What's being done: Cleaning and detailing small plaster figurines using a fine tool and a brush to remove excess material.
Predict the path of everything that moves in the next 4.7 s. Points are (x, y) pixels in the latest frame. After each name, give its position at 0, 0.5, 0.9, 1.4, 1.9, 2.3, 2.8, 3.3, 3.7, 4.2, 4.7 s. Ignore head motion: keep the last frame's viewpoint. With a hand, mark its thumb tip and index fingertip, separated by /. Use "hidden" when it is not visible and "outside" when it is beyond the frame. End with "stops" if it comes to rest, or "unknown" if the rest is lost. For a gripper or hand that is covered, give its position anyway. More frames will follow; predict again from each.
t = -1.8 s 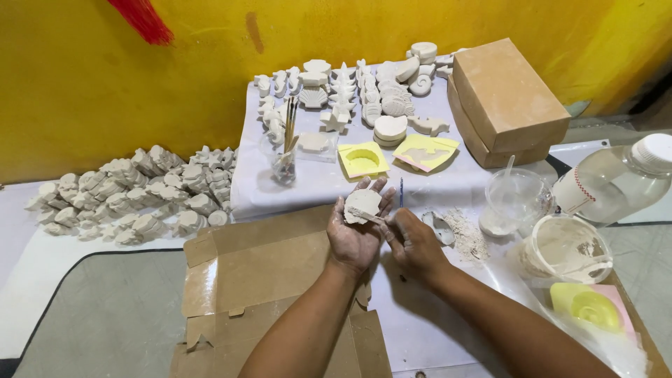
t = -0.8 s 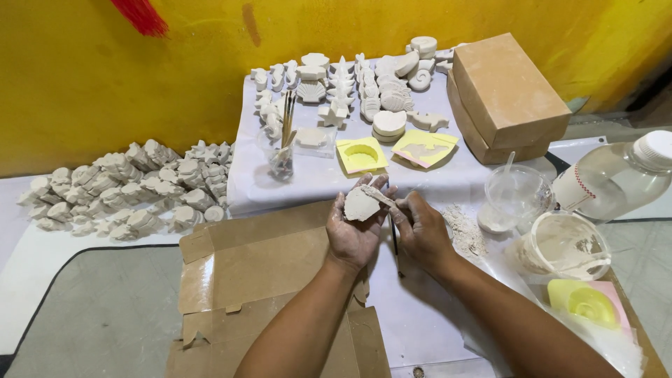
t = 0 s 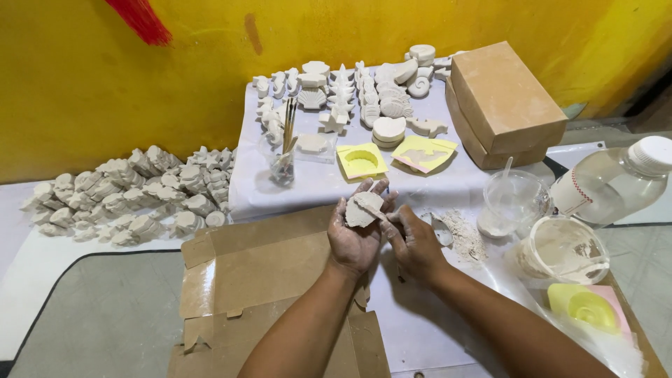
flat plaster-coated scraping tool: (378, 214) (373, 224) (386, 206) (386, 209) (376, 220) (380, 216) (379, 215) (388, 202) (386, 207) (375, 219) (372, 223)
right hand: (383, 226)/(388, 225) (379, 233)/(386, 232) (393, 219)/(401, 218) (393, 221)/(397, 219) (384, 229)/(391, 227) (388, 226)/(394, 225) (388, 226)/(394, 223) (397, 213)/(403, 212) (394, 219)/(399, 217) (381, 229)/(386, 228) (381, 230)/(387, 231)

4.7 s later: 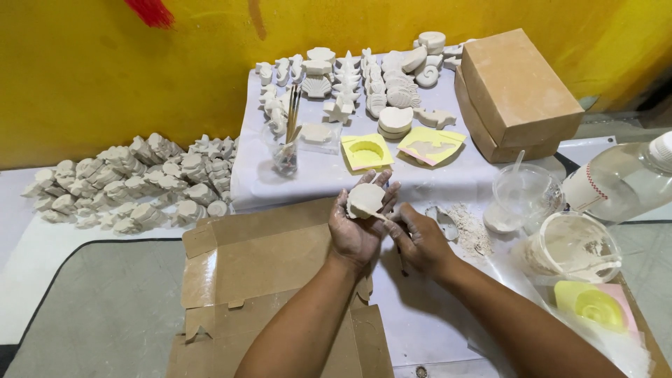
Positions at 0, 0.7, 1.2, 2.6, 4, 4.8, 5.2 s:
flat plaster-coated scraping tool: (377, 215) (374, 221) (371, 221) (389, 204) (386, 204) (378, 214) (375, 218)
right hand: (386, 223)/(391, 224) (378, 231)/(386, 232) (377, 232)/(386, 232) (396, 216)/(404, 215) (394, 214)/(397, 221) (385, 219)/(392, 225) (382, 227)/(392, 231)

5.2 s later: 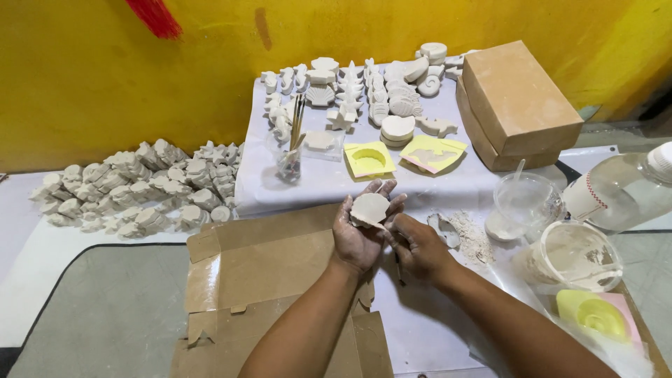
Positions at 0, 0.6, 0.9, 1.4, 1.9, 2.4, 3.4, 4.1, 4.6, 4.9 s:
flat plaster-coated scraping tool: (377, 225) (386, 213) (383, 213) (387, 217) (391, 211) (380, 223) (375, 229) (382, 220) (379, 227) (378, 230)
right hand: (383, 234)/(393, 238) (393, 224)/(400, 230) (394, 225)/(404, 231) (397, 222)/(400, 224) (402, 218)/(408, 218) (391, 230)/(398, 229) (389, 240)/(394, 247) (393, 226)/(397, 230) (390, 230)/(393, 234) (390, 231)/(393, 236)

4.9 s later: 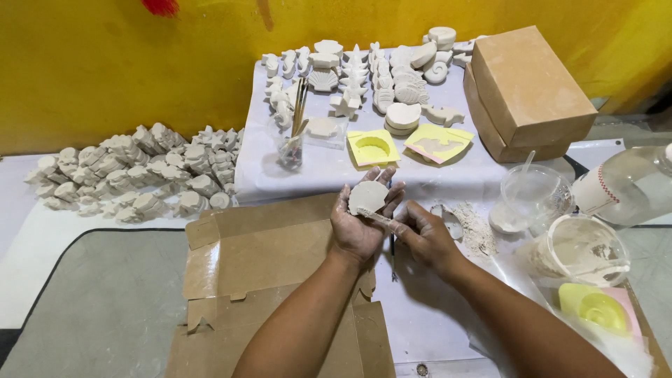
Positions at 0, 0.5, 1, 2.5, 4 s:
flat plaster-coated scraping tool: (381, 219) (382, 219) (382, 222) (394, 199) (408, 187)
right hand: (393, 221)/(396, 226) (395, 225)/(398, 228) (393, 224)/(398, 230) (409, 205)/(409, 211) (420, 197)/(420, 205)

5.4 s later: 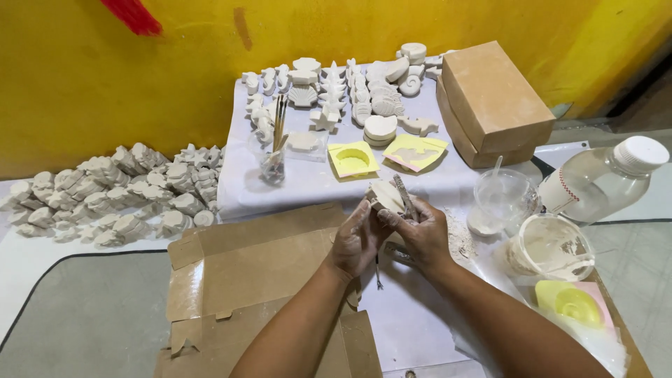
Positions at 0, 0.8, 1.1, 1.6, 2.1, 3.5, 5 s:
shell-shaped plaster figurine: (385, 197) (355, 201) (365, 205) (372, 209) (369, 208) (349, 195) (345, 195)
flat plaster-coated scraping tool: (405, 198) (368, 216) (369, 217) (392, 196) (383, 202) (397, 163) (392, 207)
thin blue paintbrush: (377, 262) (377, 262) (377, 262) (377, 262) (377, 262) (377, 262) (413, 179)
left hand: (366, 200)/(386, 180) (333, 190)/(362, 186) (343, 191)/(377, 187) (351, 191)/(377, 194) (349, 192)/(377, 190) (361, 212)/(333, 182) (357, 206)/(328, 182)
right hand: (374, 210)/(386, 204) (382, 218)/(383, 227) (383, 217)/(389, 227) (397, 197)/(400, 213) (392, 206)/(396, 221) (400, 180)/(398, 175) (402, 188)/(403, 199)

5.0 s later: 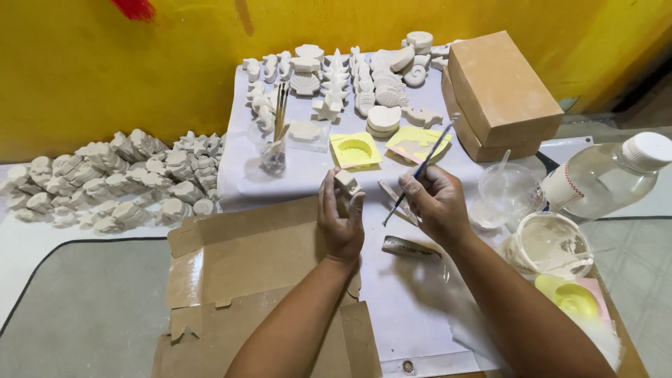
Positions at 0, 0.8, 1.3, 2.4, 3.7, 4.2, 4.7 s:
shell-shaped plaster figurine: (348, 185) (365, 187) (369, 191) (369, 196) stops
thin blue paintbrush: (422, 168) (451, 168) (447, 178) (440, 199) (438, 199) (432, 204) (443, 186)
left hand: (360, 195)/(331, 171) (375, 202)/(351, 172) (363, 206)/(355, 172) (351, 199)/(363, 177) (344, 192)/(370, 188) (343, 190)/(372, 189) (363, 199)/(369, 176)
right hand: (406, 178)/(406, 190) (419, 164)/(421, 171) (413, 176)/(414, 182) (398, 198)/(405, 208) (400, 192)/(403, 201) (393, 199)/(399, 210) (402, 183)/(407, 194)

